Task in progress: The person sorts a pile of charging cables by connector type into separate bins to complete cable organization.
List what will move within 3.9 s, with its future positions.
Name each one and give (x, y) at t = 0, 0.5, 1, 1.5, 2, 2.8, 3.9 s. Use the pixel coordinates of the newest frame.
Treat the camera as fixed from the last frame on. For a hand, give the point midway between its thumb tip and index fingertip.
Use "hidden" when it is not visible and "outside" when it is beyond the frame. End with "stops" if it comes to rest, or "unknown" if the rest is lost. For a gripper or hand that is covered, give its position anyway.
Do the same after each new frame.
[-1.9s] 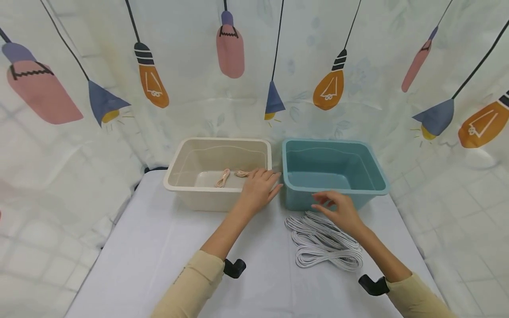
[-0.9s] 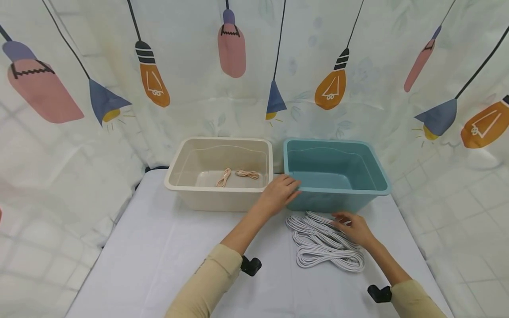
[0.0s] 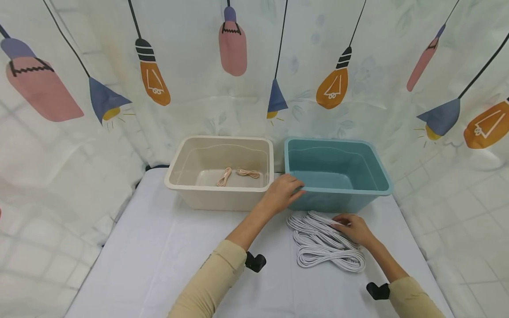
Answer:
small white coiled cable: (332, 223) (334, 223) (337, 221) (340, 218) (346, 211) (353, 183) (348, 156)
right hand: (328, 226) (331, 227) (336, 227) (343, 225) (351, 217) (360, 188) (353, 158)

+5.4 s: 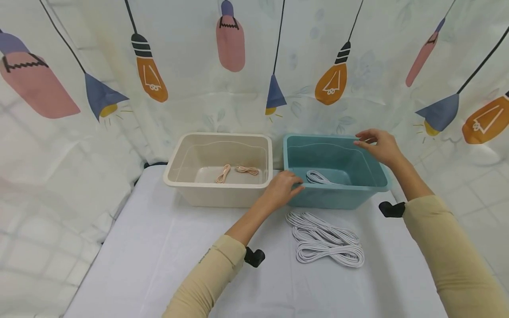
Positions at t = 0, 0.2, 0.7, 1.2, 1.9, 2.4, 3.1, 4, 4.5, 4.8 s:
right hand: (351, 138) (352, 140) (352, 150) (350, 168) (345, 191) (332, 207) (322, 224) (322, 228) (325, 227) (327, 226)

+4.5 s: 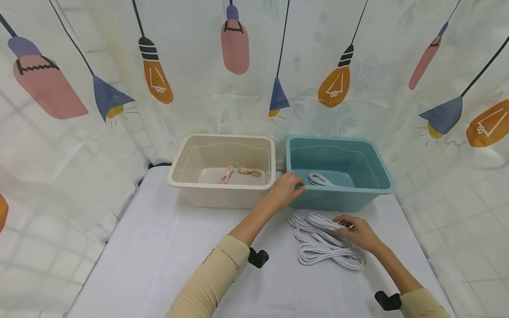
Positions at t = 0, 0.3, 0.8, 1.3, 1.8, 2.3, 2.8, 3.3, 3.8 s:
slim white coiled cable: (332, 225) (334, 224) (337, 221) (341, 216) (346, 205) (348, 188) (350, 172) (348, 160) (346, 153)
right hand: (328, 229) (329, 228) (334, 226) (342, 222) (348, 210) (350, 192) (351, 176) (349, 162) (346, 154)

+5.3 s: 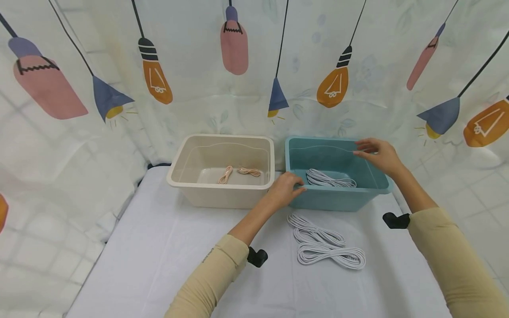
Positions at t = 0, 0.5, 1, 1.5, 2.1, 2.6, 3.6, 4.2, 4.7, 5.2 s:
thick white coiled cable: (316, 231) (316, 231) (316, 231) (316, 231) (316, 231) (316, 231) (317, 230) (320, 229) (325, 226) (329, 224)
right hand: (350, 147) (350, 158) (347, 174) (339, 195) (328, 212) (320, 222) (311, 232) (316, 232) (324, 230) (330, 229)

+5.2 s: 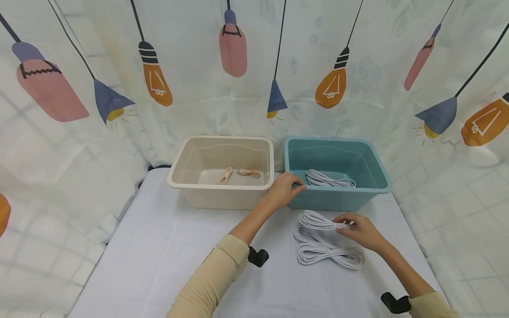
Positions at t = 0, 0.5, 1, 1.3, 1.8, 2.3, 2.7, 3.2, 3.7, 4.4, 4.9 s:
thick white coiled cable: (328, 223) (333, 220) (340, 211) (343, 204) (345, 187) (342, 173) (340, 163) (338, 156) (327, 181) stops
right hand: (329, 229) (336, 226) (344, 216) (347, 208) (351, 192) (347, 176) (343, 166) (340, 159) (340, 154) (344, 162) (342, 178)

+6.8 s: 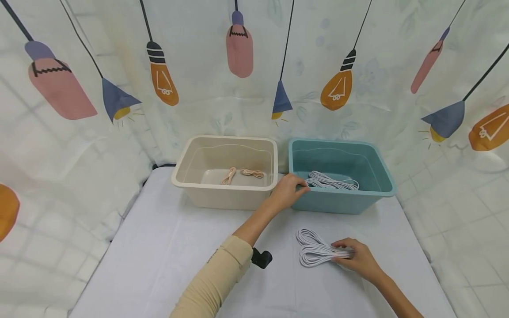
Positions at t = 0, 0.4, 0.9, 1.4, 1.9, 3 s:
white figure-eight coiled cable: (332, 254) (332, 254) (333, 254) (336, 248) (341, 239) (354, 205)
right hand: (325, 256) (326, 259) (329, 258) (335, 252) (342, 243) (356, 210)

